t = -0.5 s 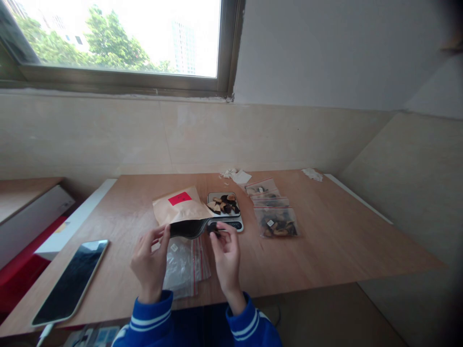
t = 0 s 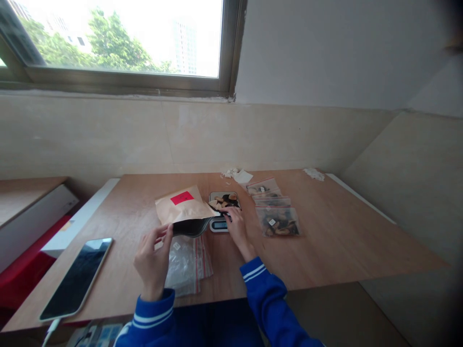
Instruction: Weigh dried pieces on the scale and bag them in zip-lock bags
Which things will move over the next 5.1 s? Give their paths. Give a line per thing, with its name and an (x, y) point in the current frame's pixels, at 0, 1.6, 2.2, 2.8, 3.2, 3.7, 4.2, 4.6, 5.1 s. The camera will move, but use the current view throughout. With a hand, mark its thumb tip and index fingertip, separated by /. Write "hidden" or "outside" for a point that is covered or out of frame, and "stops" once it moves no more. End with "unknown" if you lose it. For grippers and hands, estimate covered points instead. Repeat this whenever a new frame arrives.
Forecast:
brown paper pouch with red label: (185, 210) (183, 208) (172, 191) (169, 187) stops
clear zip-lock bag: (184, 265) (184, 265) (181, 253) (189, 229) (202, 232) (197, 227) (199, 227) (201, 228) (197, 229)
dark dried piece: hidden hidden hidden hidden hidden (232, 201) (233, 202) (232, 195) (196, 229)
left hand: (172, 229)/(167, 229) (168, 226)/(164, 228) (138, 187)/(139, 183) (194, 231)/(196, 237) (199, 231)/(201, 242) (184, 216)/(187, 231) (185, 216)/(191, 228) (189, 216)/(195, 226) (184, 218)/(188, 234)
right hand: (227, 215)/(220, 212) (176, 226)/(169, 225) (196, 256)/(196, 237) (203, 236)/(203, 227) (214, 229)/(217, 219) (230, 201)/(230, 193) (233, 202)/(231, 203) (237, 190)/(233, 195) (210, 198)/(205, 199)

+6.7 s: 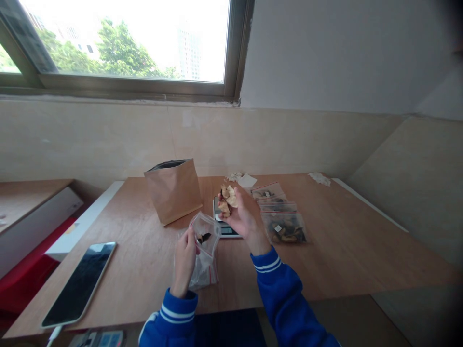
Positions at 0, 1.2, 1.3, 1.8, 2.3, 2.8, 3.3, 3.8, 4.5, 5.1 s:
clear zip-lock bag: (205, 238) (207, 244) (207, 244) (202, 240) (203, 241) (200, 237) (210, 239) (218, 247) (223, 244) (223, 245)
handful of tan and dark dried pieces: (227, 200) (209, 233) (208, 233) (201, 234) (203, 236) (201, 231) (213, 239) (221, 252) (224, 247) (225, 247)
brown dried slice: hidden (236, 214) (236, 214) (231, 215) (215, 214) hidden hidden hidden hidden hidden
left hand: (193, 226)/(197, 244) (197, 227)/(202, 243) (198, 227)/(202, 244) (188, 229)/(194, 244) (191, 229)/(197, 245) (190, 231)/(194, 241) (191, 233)/(202, 236) (201, 230)/(205, 232) (208, 227)/(212, 231) (206, 228)/(209, 231)
right hand: (234, 187)/(220, 193) (209, 220)/(205, 223) (209, 221)/(204, 219) (231, 213)/(227, 208) (215, 214)/(211, 207) (215, 225)/(218, 210) (228, 225)/(219, 224) (240, 227)/(231, 226) (243, 230)/(235, 231) (246, 228)/(242, 228)

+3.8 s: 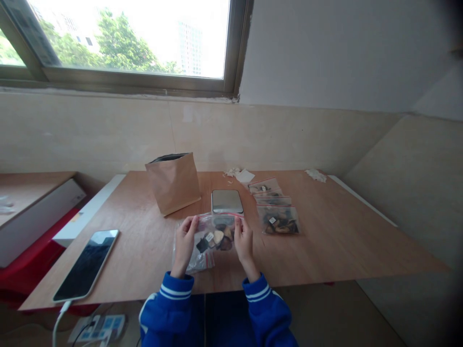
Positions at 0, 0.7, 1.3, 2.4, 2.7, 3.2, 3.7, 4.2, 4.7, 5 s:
right hand: (236, 217)/(228, 216) (239, 220)/(232, 222) (242, 219)/(239, 220) (244, 220)/(242, 220) (244, 220)/(242, 220) (245, 220)/(241, 220) (244, 220)/(241, 221) (240, 221)/(238, 222) stops

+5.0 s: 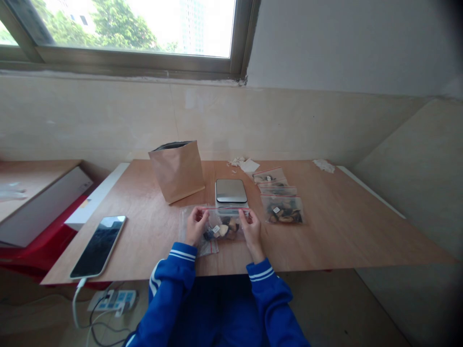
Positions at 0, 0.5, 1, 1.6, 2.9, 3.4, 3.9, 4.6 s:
left hand: (208, 211)/(206, 213) (211, 212)/(209, 214) (212, 213)/(212, 213) (214, 214)/(214, 214) (215, 216)/(215, 215) (216, 217)/(217, 216) (215, 216)/(217, 215) (208, 211)/(212, 215)
right hand: (241, 211)/(239, 212) (241, 211)/(238, 213) (241, 211)/(240, 214) (235, 214)/(235, 214) (231, 216)/(230, 217) (221, 215)/(219, 218) (223, 213)/(221, 217) (237, 211)/(236, 216)

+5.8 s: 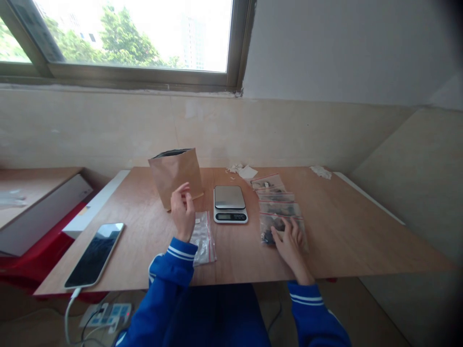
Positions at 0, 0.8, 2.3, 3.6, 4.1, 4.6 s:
brown paper pouch with red label: (176, 174) (177, 180) (194, 208) (190, 200) stops
left hand: (188, 194)/(188, 185) (161, 156)/(161, 157) (191, 225)/(194, 219) (172, 207)/(172, 202) stops
right hand: (275, 227)/(283, 218) (249, 220)/(250, 208) (186, 217)/(181, 216) (223, 194)/(218, 192) (236, 193)/(230, 179) (241, 201)/(235, 185)

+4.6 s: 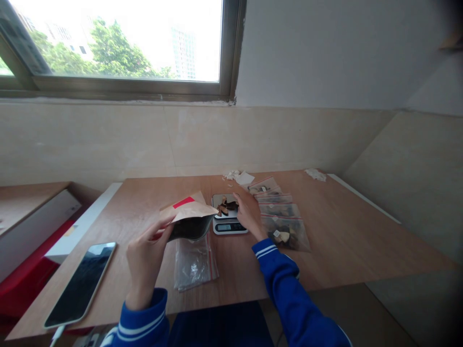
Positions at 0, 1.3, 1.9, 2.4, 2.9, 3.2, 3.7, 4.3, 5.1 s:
left hand: (171, 225)/(170, 218) (170, 226)/(168, 220) (170, 227)/(169, 220) (170, 227)/(169, 221) (171, 228)/(170, 221) (171, 228)/(170, 221) (174, 227)/(173, 221) (179, 239)/(179, 231) (173, 231)/(173, 223)
right hand: (240, 209)/(233, 192) (241, 200)/(240, 199) (226, 204)/(224, 201) (224, 203)/(224, 203) (236, 204)/(236, 205) (240, 209)/(240, 209) (200, 244)/(185, 240) (179, 228)/(175, 218) (201, 239)/(192, 232)

